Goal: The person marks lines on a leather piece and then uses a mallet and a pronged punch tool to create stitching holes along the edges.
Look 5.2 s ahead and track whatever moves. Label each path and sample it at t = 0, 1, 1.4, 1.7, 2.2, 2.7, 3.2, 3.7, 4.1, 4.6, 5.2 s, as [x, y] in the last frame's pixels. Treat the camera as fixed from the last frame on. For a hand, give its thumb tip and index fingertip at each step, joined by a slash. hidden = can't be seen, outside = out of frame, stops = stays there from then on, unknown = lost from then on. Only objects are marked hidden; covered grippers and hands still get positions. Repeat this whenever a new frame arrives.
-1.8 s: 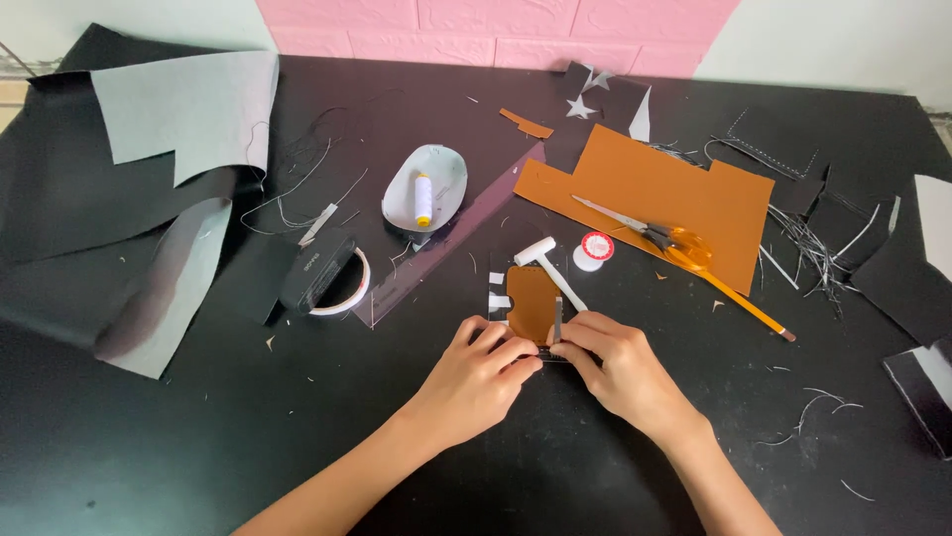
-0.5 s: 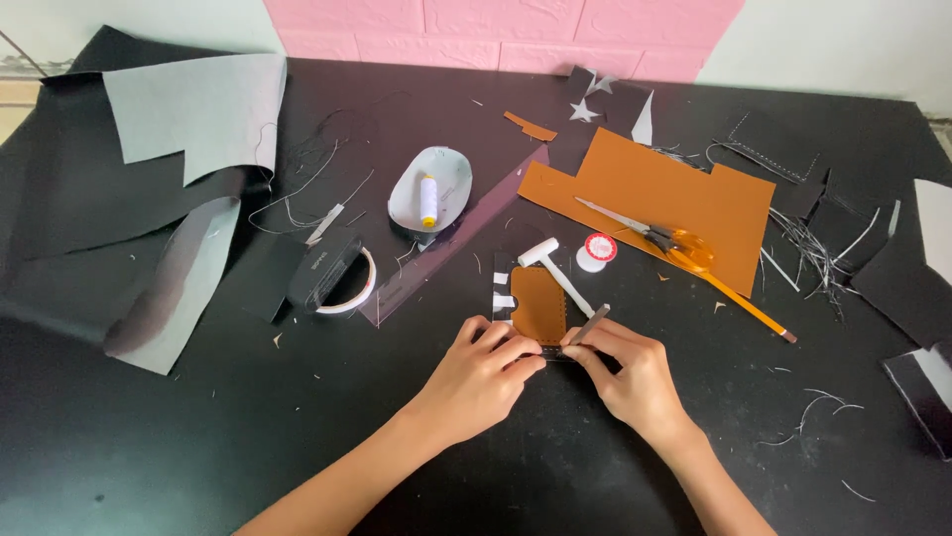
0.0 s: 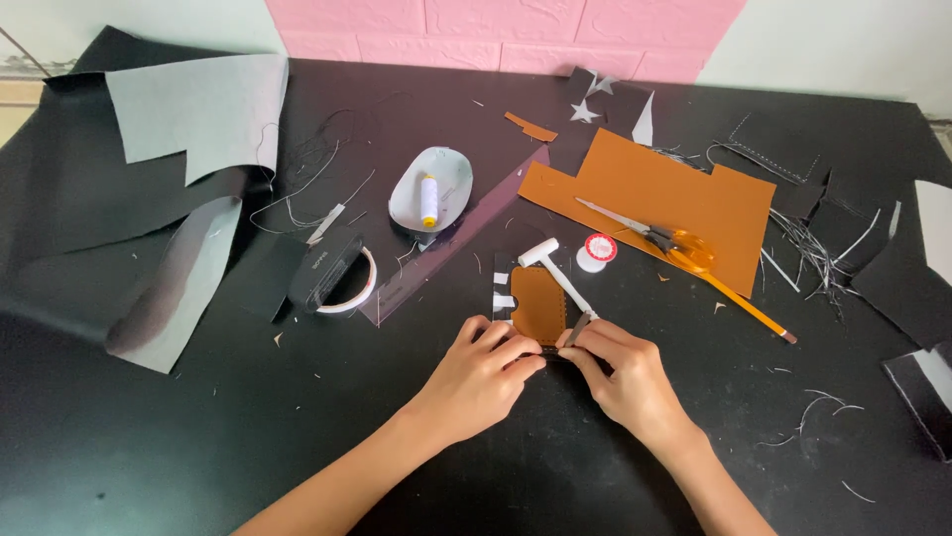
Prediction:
white mallet: [559, 275] [571, 276] [664, 276] [669, 340] [657, 347] [732, 321] [656, 342] [635, 351] [652, 345] [824, 303] [720, 316]
left hand: [522, 364]/[538, 360] [589, 341]/[598, 329] [584, 342]/[584, 332] [582, 342]/[582, 328] [584, 340]/[582, 331] stops
right hand: [565, 350]/[568, 359] [612, 313]/[621, 314] [717, 347]/[695, 350] [739, 415]/[716, 402] [729, 427]/[742, 421] [780, 408]/[780, 402] [718, 412]/[733, 417] [714, 416]/[721, 421] [746, 419]/[743, 427] [844, 401]/[836, 445] [792, 416]/[781, 430]

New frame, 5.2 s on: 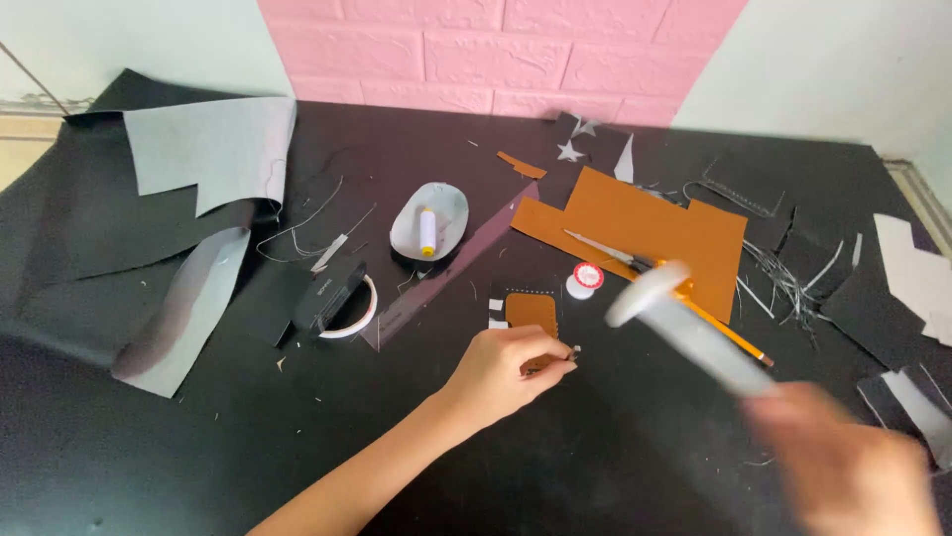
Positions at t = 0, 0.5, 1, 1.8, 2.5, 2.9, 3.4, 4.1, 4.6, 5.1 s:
white mallet: [696, 338] [643, 365] [808, 367] [665, 366] [541, 314] stops
metal pronged punch: [573, 354] [571, 355] [569, 354] [572, 354] [561, 351] [572, 350] [579, 329] [571, 336] stops
left hand: [570, 363]/[567, 357] [571, 364]/[564, 358] [567, 364]/[562, 358] [569, 365]/[564, 361] [546, 354]/[547, 357] [528, 378]/[520, 396] [527, 383]/[529, 386] [527, 380]/[534, 379] stops
right hand: [765, 432]/[757, 446] [745, 442]/[723, 419] [771, 448]/[793, 461] [725, 446]/[736, 434] [589, 370]/[568, 334] [558, 376]/[566, 379] [569, 357]/[561, 356] [564, 359]/[557, 362] stops

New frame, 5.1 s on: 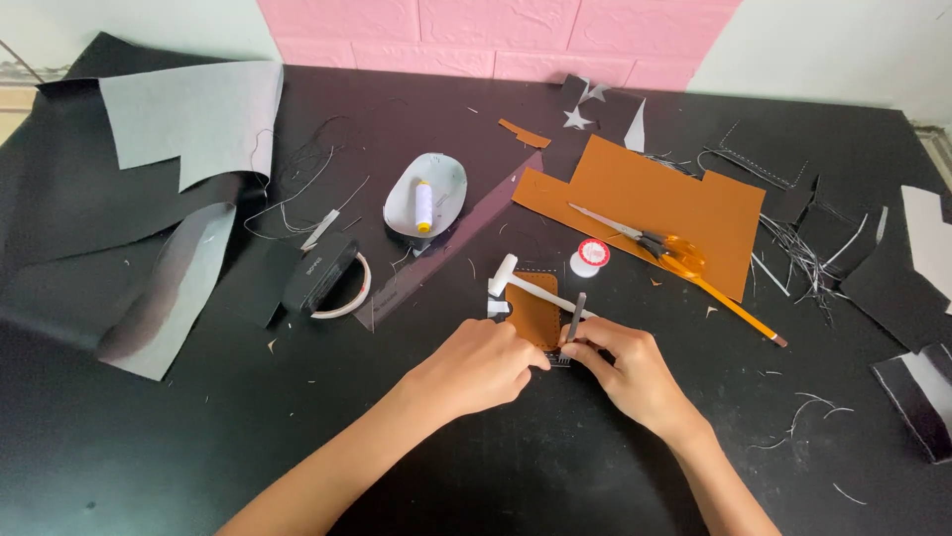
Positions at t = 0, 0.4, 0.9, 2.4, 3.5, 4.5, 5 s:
white mallet: [543, 293] [543, 293] [543, 293] [543, 293] [651, 311] [684, 361] [749, 335]
metal pronged punch: [574, 322] [575, 323] [575, 325] [575, 334] [581, 334] [594, 341] [591, 339]
left hand: [525, 365]/[538, 360] [525, 365]/[538, 360] [526, 366]/[541, 357] [541, 351]/[550, 340] [589, 348]/[585, 335] stops
right hand: [565, 344]/[557, 349] [567, 345]/[559, 349] [567, 344]/[559, 348] [565, 349]/[557, 356] [705, 367]/[686, 383] [753, 444]/[747, 427] [807, 438]/[791, 422]

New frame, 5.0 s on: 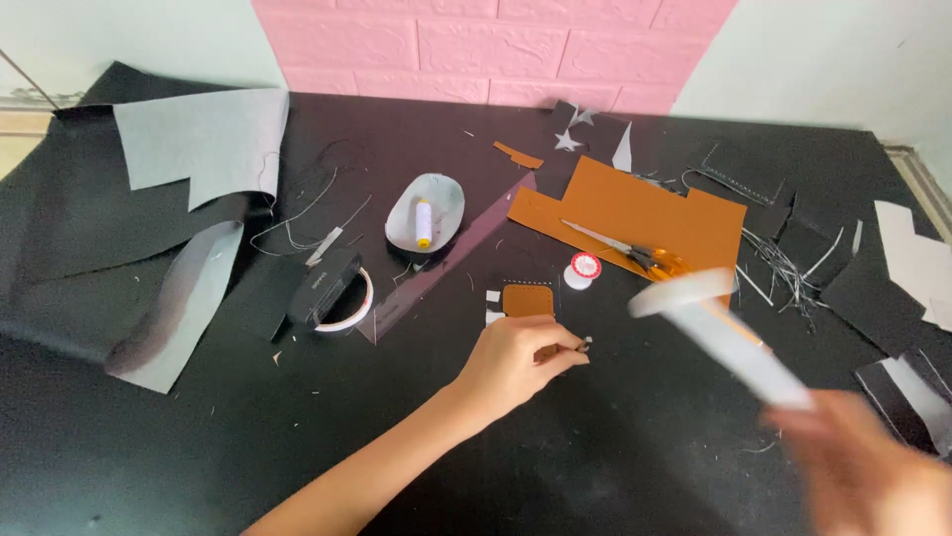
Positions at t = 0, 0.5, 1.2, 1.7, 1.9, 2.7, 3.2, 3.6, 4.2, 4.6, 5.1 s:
white mallet: [732, 341] [655, 361] [702, 331] [650, 360] [741, 339] [828, 325] [735, 340] [647, 368] [656, 369] [525, 284] [503, 300]
left hand: [586, 361]/[583, 348] [587, 360]/[580, 352] [584, 362]/[577, 353] [586, 363]/[576, 356] [585, 362]/[578, 355] [586, 362]/[579, 352] [583, 362]/[577, 354] [585, 362]/[578, 354] [583, 366]/[578, 354] [566, 370]/[563, 365] [543, 357]/[543, 361]
right hand: [790, 438]/[775, 423] [755, 443]/[740, 421] [778, 422]/[762, 405] [748, 438]/[732, 412] [757, 427]/[746, 407] [794, 421]/[773, 412] [786, 438]/[756, 417] [740, 440]/[739, 419] [725, 434]/[716, 428] [567, 298]/[557, 304] [557, 361]/[547, 346]

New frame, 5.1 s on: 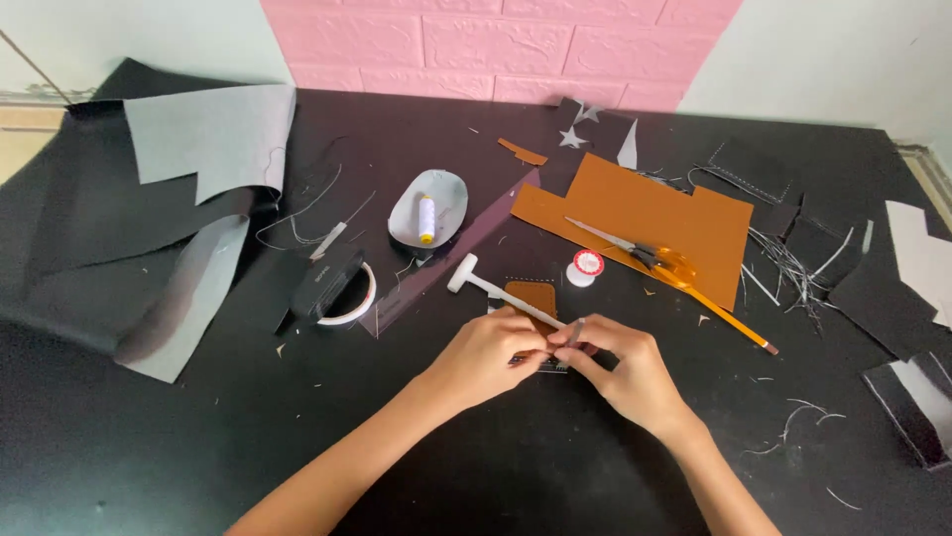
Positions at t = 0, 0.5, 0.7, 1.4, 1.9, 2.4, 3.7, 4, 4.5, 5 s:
white mallet: [503, 295] [503, 295] [505, 299] [416, 292] [429, 293] stops
metal pronged punch: [571, 337] [642, 311] [650, 308] [650, 307] [660, 303] [636, 317] [565, 324] [585, 340] [524, 323] [522, 327]
black and tan leather card holder: [533, 317] [531, 326] [532, 330] [532, 330] [545, 374] [545, 379] [541, 378] [545, 383] [544, 393] [544, 393]
left hand: [544, 354]/[544, 359] [525, 372]/[545, 365] [531, 343]/[550, 322] [492, 316]/[505, 296] [512, 416]/[537, 403] [493, 400]/[516, 411] [539, 468]/[533, 429] [515, 421]/[497, 394] [502, 414]/[497, 374] [499, 413]/[496, 375]
right hand: [558, 359]/[547, 343] [615, 316]/[609, 311] [628, 311]/[620, 304] [634, 309]/[629, 301] [646, 311]/[645, 297] [619, 328]/[622, 310] [541, 345]/[541, 343] [560, 358]/[564, 349] [507, 333]/[510, 340] [507, 340]/[513, 347]

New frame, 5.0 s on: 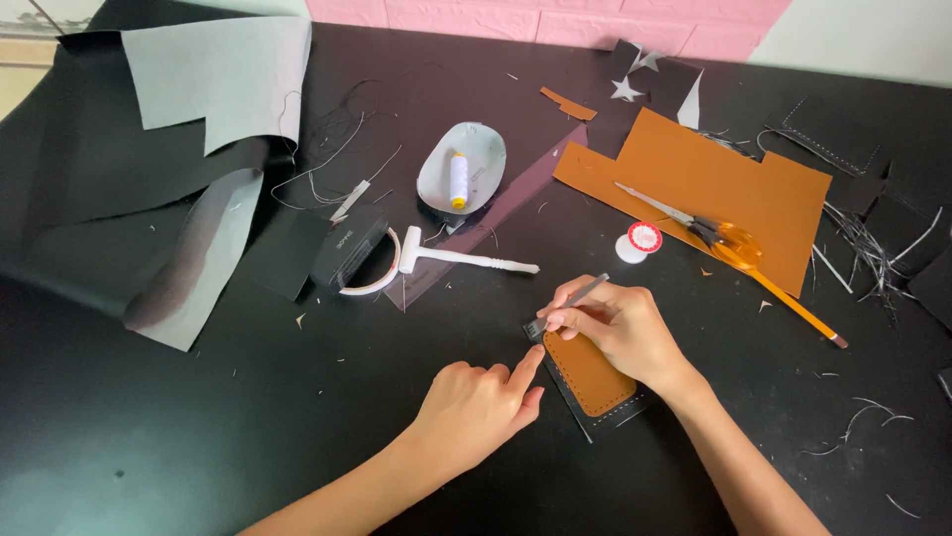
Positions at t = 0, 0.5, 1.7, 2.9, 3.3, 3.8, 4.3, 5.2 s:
metal pronged punch: [570, 302] [570, 302] [567, 302] [549, 307] [550, 308] [563, 308] [549, 302] [546, 303]
left hand: [535, 390]/[535, 351] [521, 372]/[517, 336] [517, 368]/[514, 331] [499, 353]/[513, 332] [502, 358]/[517, 337] [499, 359]/[518, 333] [496, 360]/[516, 335] [521, 385]/[534, 364]
right hand: [552, 316]/[557, 323] [550, 316]/[554, 323] [549, 317]/[552, 320] [538, 323]/[545, 330] [536, 327]/[542, 330] [542, 329]/[543, 332] [533, 322]/[536, 325] [534, 326]/[540, 327]

